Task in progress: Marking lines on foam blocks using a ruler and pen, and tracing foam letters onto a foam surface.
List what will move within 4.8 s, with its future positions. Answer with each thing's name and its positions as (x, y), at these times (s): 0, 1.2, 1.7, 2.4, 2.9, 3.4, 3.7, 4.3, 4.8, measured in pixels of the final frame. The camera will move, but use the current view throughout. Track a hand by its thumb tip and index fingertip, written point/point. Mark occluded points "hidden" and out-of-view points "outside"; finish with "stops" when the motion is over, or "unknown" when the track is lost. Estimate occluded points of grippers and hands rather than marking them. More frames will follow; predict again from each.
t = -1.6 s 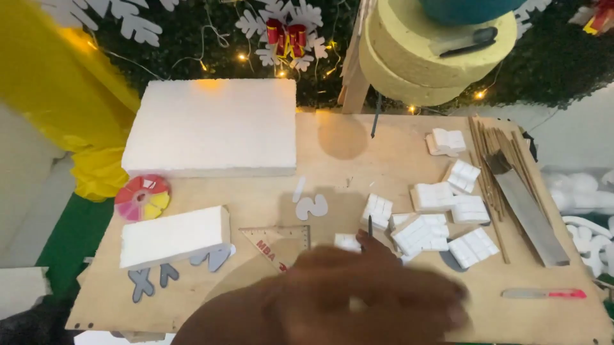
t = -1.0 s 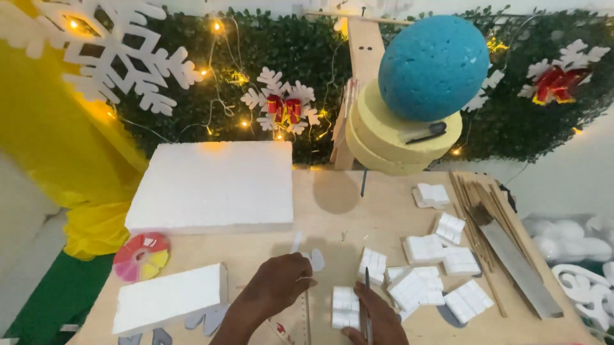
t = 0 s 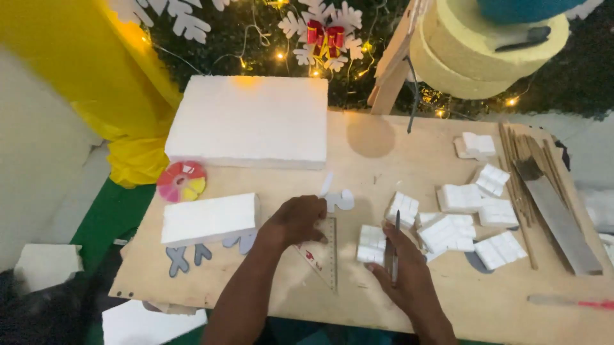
grey pen: (396, 247) (396, 251) (397, 252) (400, 260) (473, 255) (509, 223) (521, 194) (516, 129) (502, 121)
left hand: (322, 242)/(318, 222) (319, 233)/(314, 223) (320, 231)/(317, 222) (319, 225)/(320, 220) (323, 227)/(319, 220) stops
right hand: (371, 267)/(386, 227) (370, 267)/(384, 231) (373, 266)/(386, 234) (379, 267)/(389, 244) (459, 252)/(454, 232) (482, 227)/(484, 211) (490, 202)/(497, 186) (459, 151)/(485, 140) (460, 157)/(474, 136)

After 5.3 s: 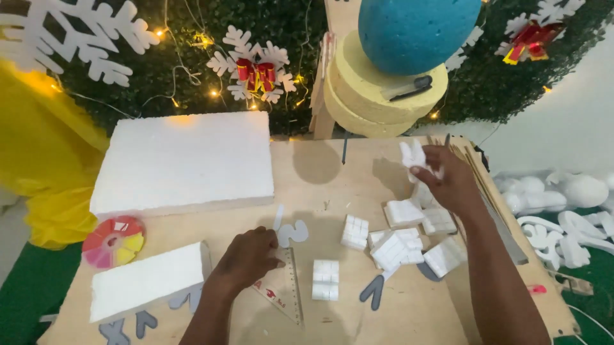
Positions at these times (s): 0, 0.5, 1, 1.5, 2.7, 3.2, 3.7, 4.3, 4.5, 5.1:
grey pen: (446, 144) (449, 252) (404, 251) (444, 140) (415, 245) (440, 221) (463, 226) (401, 253) (359, 263) (404, 229)
wavy white foam piece: (413, 157) (406, 232) (369, 249) (411, 160) (406, 169) stops
small pen-marked foam block: (325, 280) (325, 280) (325, 280) (325, 280) (325, 280) (325, 280) (325, 280) (325, 280) (325, 280) (365, 247)
small ridged foam block: (390, 250) (390, 250) (390, 250) (390, 250) (388, 256) (405, 240) (431, 219) (431, 228) stops
left hand: (280, 264)/(273, 254) (295, 242)/(291, 235) (297, 237)/(292, 233) (293, 238)/(292, 232) (291, 235)/(291, 232) (288, 233)/(288, 230) (291, 233)/(286, 231) (284, 233)/(282, 226) (281, 231)/(279, 222) (286, 234)/(286, 225)
right hand: (414, 169)/(423, 154) (431, 239)/(398, 213) (375, 267)/(383, 236) (412, 173)/(420, 147) (400, 271)/(391, 238) (413, 257)/(411, 227) (432, 235)/(444, 215) (374, 277)/(375, 250) (337, 299)/(339, 261) (369, 268)/(378, 236)

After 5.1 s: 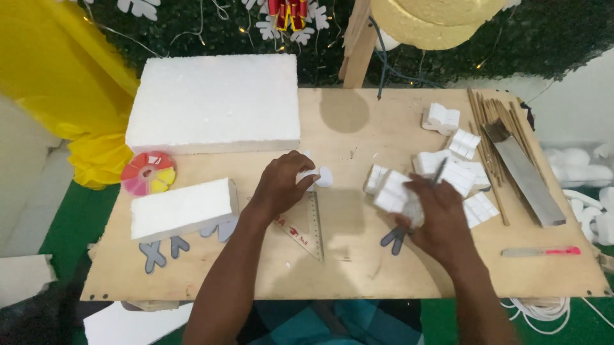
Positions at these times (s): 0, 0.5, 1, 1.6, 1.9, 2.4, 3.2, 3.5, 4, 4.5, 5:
grey pen: (436, 178) (517, 164) (426, 233) (401, 255) (399, 253) (399, 249) (416, 242) (415, 246) (418, 250) (427, 252) (419, 254)
long white foam block: (183, 209) (183, 209) (186, 210) (198, 190) (254, 196) (314, 208) (332, 208) (347, 207) (350, 214) (354, 224) (354, 225)
small pen-marked foam block: (393, 193) (444, 174) (453, 174) stops
left hand: (313, 178)/(312, 169) (312, 170)/(307, 164) (246, 201)/(235, 162) (220, 202)/(213, 149) (202, 184)/(236, 115) (269, 191)/(294, 139) (292, 191)/(303, 158) (308, 187)/(313, 166) (297, 179)/(301, 192) (298, 183)/(305, 196) (275, 167)/(276, 167)
right hand: (394, 215)/(407, 184) (445, 192)/(473, 163) (393, 252)/(397, 223) (371, 267)/(375, 246) (374, 262)/(376, 243) (373, 262)/(375, 241) (371, 262)/(392, 221) (376, 260)/(394, 230) (395, 258)/(397, 233) (402, 248)/(402, 237) (384, 264)/(393, 244)

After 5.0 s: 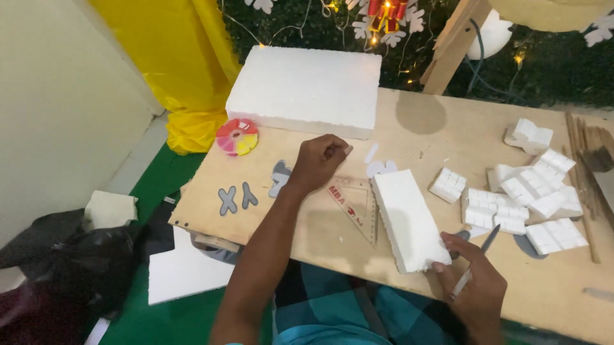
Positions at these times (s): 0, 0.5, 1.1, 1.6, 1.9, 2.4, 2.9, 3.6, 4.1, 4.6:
light grey letter Z: (279, 183) (280, 187) (277, 192) (276, 189) (275, 187) (274, 184) (269, 189) (261, 186) (263, 191) (263, 191)
left hand: (347, 150)/(346, 152) (283, 178)/(283, 165) (273, 201)/(275, 189) (295, 205)/(289, 184) (286, 201)/(286, 189) (261, 184)/(265, 182) (252, 190)/(256, 182) (247, 197)/(254, 180) (235, 198)/(242, 186) (202, 189)/(213, 176)

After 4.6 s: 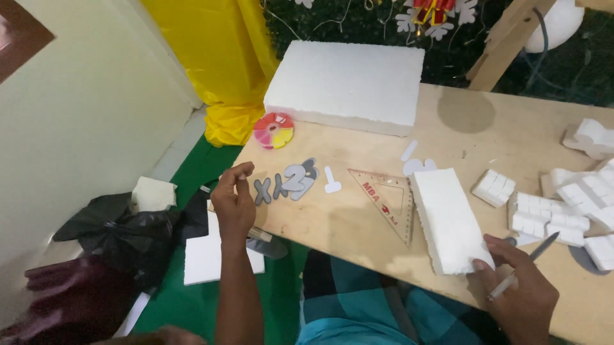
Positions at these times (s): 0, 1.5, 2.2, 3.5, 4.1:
grey pen: (524, 265) (522, 298) (523, 267) (608, 300) (496, 269)
long white foam block: (451, 220) (446, 230) (446, 233) (460, 239) (487, 243)
dark grey letter V: (509, 241) (509, 241) (501, 261) (566, 246) (471, 234)
left hand: (241, 175)/(251, 163) (426, 265)/(423, 211) (425, 227)/(421, 183) (424, 222)/(433, 185) (411, 243)/(413, 201)
right hand: (478, 259)/(490, 244) (481, 299)/(492, 278) (483, 276)/(494, 250) (556, 266)/(569, 260) (458, 262)/(465, 251)

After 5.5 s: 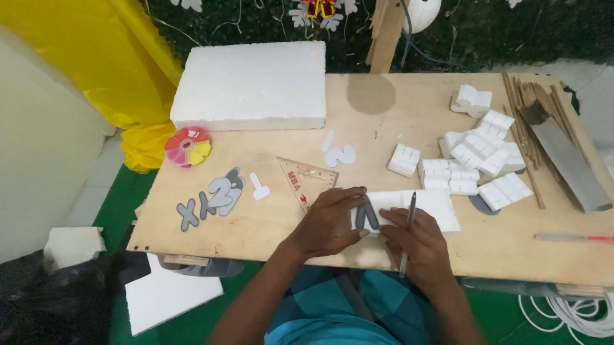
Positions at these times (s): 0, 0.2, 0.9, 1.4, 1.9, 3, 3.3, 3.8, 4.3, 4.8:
grey pen: (408, 234) (408, 234) (405, 233) (404, 233) (404, 232) (416, 227) (435, 219) (408, 202) stops
left hand: (366, 233)/(366, 200) (361, 227)/(366, 200) (346, 218)/(361, 200) (355, 227)/(361, 201) (350, 222)/(362, 201) (360, 227)/(362, 204) stops
right hand: (381, 238)/(383, 229) (383, 235)/(382, 229) (381, 235)/(377, 228) (380, 237)/(377, 227) (381, 235)/(378, 227) (394, 234)/(391, 209) (424, 219)/(407, 192) (388, 195)/(384, 193) stops

